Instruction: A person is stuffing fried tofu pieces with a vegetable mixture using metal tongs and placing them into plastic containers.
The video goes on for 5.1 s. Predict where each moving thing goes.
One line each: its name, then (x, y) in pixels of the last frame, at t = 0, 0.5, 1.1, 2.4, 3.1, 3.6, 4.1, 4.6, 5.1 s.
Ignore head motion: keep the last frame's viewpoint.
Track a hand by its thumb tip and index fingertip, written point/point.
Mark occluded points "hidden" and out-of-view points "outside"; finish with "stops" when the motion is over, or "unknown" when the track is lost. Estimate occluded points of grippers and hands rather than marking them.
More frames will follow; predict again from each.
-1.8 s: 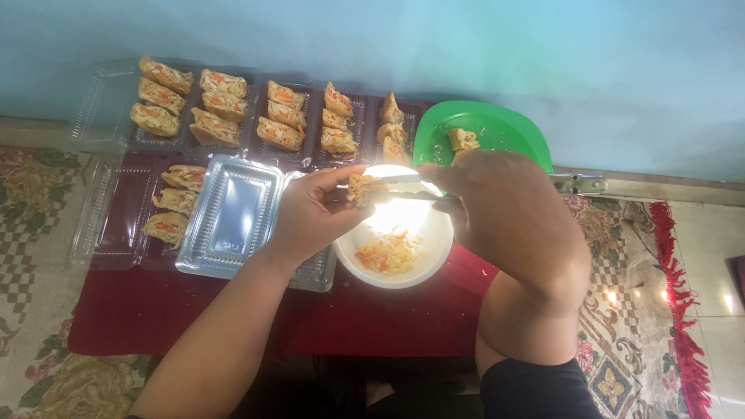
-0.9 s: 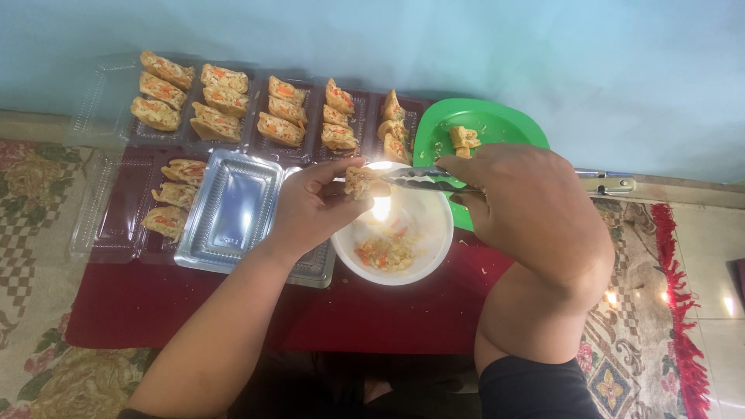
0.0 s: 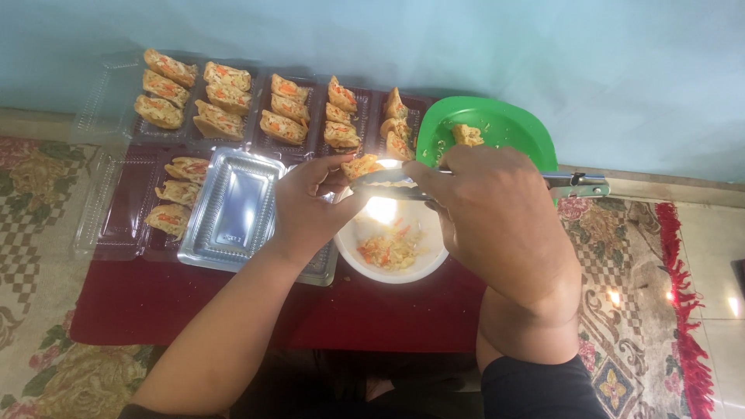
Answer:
stuffed fried tofu piece: (363, 170) (361, 172) (362, 175) (359, 180) (345, 177) (345, 186) (345, 182) (349, 181) (354, 178)
metal tongs: (421, 186) (431, 173) (441, 184) (438, 185) (442, 190) (442, 191) (439, 197) (437, 190) (435, 189)
left hand: (360, 196)/(351, 159) (365, 197)/(357, 159) (360, 203)/(359, 158) (357, 205)/(365, 154) (349, 195)/(358, 156) (348, 199)/(354, 169) (345, 189)/(354, 155) (356, 204)/(360, 157) (355, 206)/(359, 151)
right hand: (442, 194)/(413, 165) (468, 184)/(431, 152) (472, 195)/(440, 162) (459, 207)/(439, 160) (465, 211)/(446, 164) (463, 212)/(446, 165) (457, 216)/(437, 174) (453, 210)/(445, 172) (449, 209)/(440, 171)

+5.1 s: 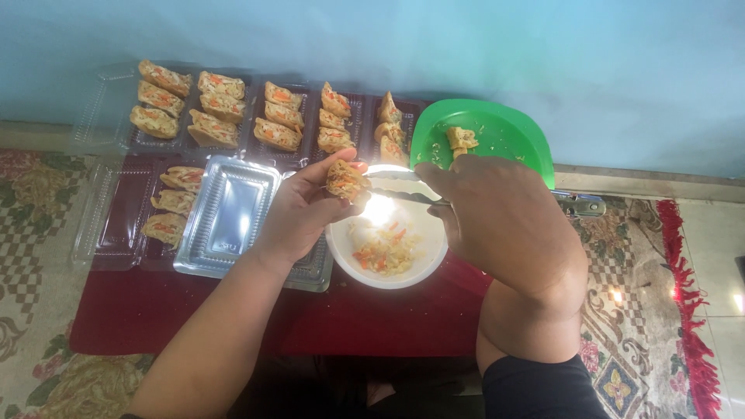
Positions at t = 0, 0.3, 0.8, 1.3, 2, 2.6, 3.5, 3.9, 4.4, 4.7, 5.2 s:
stuffed fried tofu piece: (347, 182) (350, 182) (334, 177) (339, 177) (351, 178) (366, 192) (367, 190) (364, 190) (362, 188) (358, 184) (359, 183)
metal tongs: (426, 192) (420, 195) (420, 216) (406, 230) (427, 214) (434, 189) (451, 181) (439, 183) (434, 184) stops
left hand: (348, 210)/(352, 155) (353, 210)/(356, 158) (340, 192)/(340, 154) (345, 193)/(339, 153) (347, 204)/(345, 157) (361, 218)/(362, 177) (360, 217)/(360, 177) (359, 217)/(358, 177) (357, 214)/(356, 173) (353, 210)/(349, 170) (354, 211)/(351, 170)
right hand: (440, 211)/(431, 174) (441, 213)/(420, 178) (446, 217)/(422, 203) (412, 218)/(416, 235) (454, 229)/(425, 205) (459, 204)/(426, 165) (480, 197)/(455, 161) (467, 200)/(440, 163) (463, 207)/(442, 163) (461, 205)/(439, 165) (446, 204)/(432, 167)

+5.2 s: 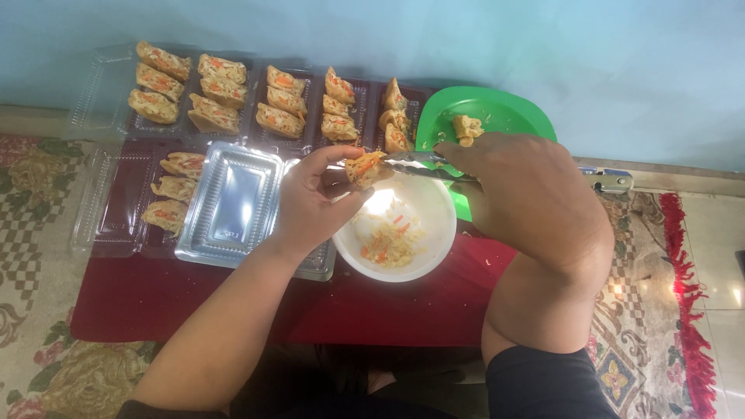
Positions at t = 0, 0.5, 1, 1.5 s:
right hand: (460, 190)/(445, 152) (444, 188)/(434, 144) (443, 191)/(434, 149) (474, 178)/(446, 141)

